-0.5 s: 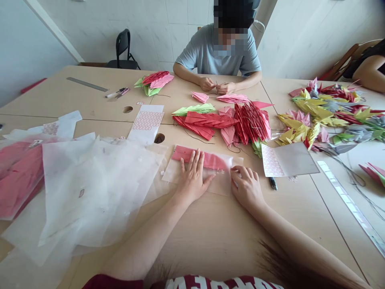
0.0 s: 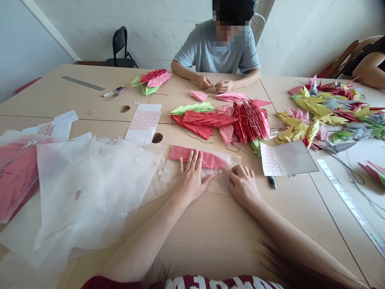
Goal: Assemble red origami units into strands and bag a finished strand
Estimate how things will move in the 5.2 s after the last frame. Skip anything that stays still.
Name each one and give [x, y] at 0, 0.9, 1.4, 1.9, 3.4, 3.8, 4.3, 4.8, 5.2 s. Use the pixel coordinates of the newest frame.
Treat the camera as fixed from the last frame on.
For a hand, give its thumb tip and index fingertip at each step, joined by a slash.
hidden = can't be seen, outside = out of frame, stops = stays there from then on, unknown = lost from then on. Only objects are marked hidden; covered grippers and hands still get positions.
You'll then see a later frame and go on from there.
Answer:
left hand: [213, 175]/[202, 153] [213, 175]/[201, 153] [213, 175]/[201, 153] [214, 175]/[207, 154] [200, 171]/[199, 155] [203, 173]/[197, 153] [198, 171]/[197, 154] [209, 167]/[210, 152] [212, 170]/[210, 153]
right hand: [230, 177]/[227, 179] [232, 179]/[225, 171] [229, 178]/[223, 170] [233, 171]/[228, 171] unknown

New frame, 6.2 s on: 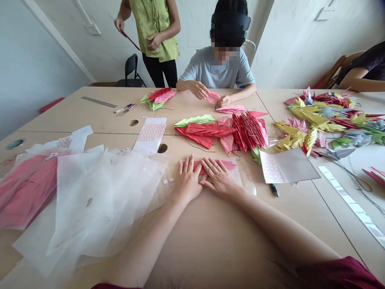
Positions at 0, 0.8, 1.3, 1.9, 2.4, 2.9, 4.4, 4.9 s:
translucent plastic bag with red origami strand: [209, 173] [205, 181] [197, 198] [144, 185] [144, 185] [142, 179] stops
red origami strand on a string: [209, 129] [209, 129] [209, 129] [205, 131] [203, 135] [224, 162] [203, 163] [211, 165]
left hand: [205, 175]/[203, 160] [196, 171]/[196, 160] [186, 191]/[175, 189] [134, 185]/[125, 189] [164, 171]/[159, 159] [215, 176]/[221, 162] [207, 157]/[212, 160] [216, 160]/[220, 160]

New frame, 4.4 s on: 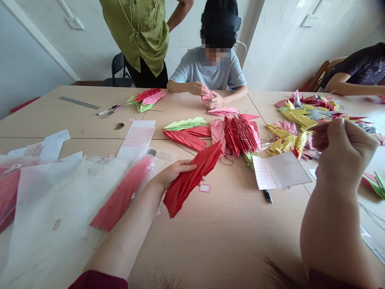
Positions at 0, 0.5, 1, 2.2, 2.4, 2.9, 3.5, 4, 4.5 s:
red origami strand on a string: [192, 177] [202, 178] [220, 170] [214, 177] [213, 176] [211, 175] [212, 173] [212, 173] [217, 177]
left hand: [198, 168]/[204, 169] [207, 171]/[212, 169] [198, 192]/[204, 184] [188, 181]/[192, 170] [184, 185]/[188, 167] [180, 172]/[174, 175] [183, 169]/[177, 174] [179, 162]/[177, 162] [189, 168]/[188, 168]
right hand: [344, 132]/[319, 129] [244, 149]/[240, 161] [245, 148]/[255, 158] [202, 185]/[200, 163] [204, 182]/[202, 161] [205, 181]/[204, 164] [204, 180]/[204, 164] [204, 180]/[203, 163] [207, 180]/[208, 173]

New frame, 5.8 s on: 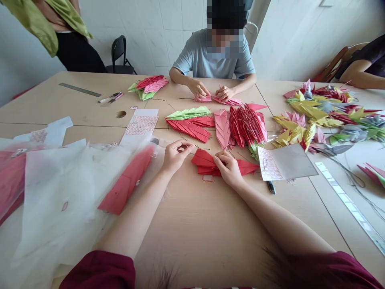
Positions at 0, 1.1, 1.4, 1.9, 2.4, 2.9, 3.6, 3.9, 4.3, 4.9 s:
red origami strand on a string: [220, 165] [221, 167] [222, 166] [220, 167] [215, 171] [216, 171] [215, 173] [216, 172] [216, 171] [217, 174]
left hand: [195, 147]/[194, 148] [203, 154]/[203, 156] [203, 155]/[204, 156] [204, 156]/[206, 157] [206, 161]/[207, 154] [207, 163]/[207, 158] [209, 165]/[209, 166] [210, 170]/[210, 167] [205, 160]/[204, 161] [203, 156]/[201, 157]
right hand: [215, 157]/[218, 167] [207, 169]/[201, 161] [208, 167]/[204, 162] [200, 179]/[204, 152] [212, 163]/[206, 156] [211, 164]/[208, 164] [214, 163]/[210, 161] [215, 162]/[212, 162] [206, 169]/[207, 161] [208, 166]/[208, 153]

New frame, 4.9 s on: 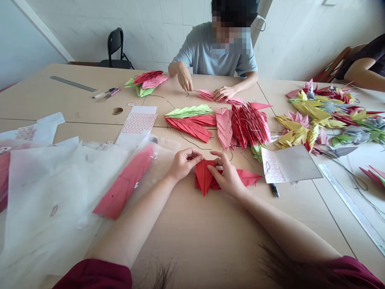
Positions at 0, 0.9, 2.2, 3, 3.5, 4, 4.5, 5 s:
left hand: [204, 157]/[203, 158] [209, 164]/[210, 165] stops
right hand: [210, 168]/[210, 154] [212, 165]/[207, 160] [212, 165]/[210, 163] stops

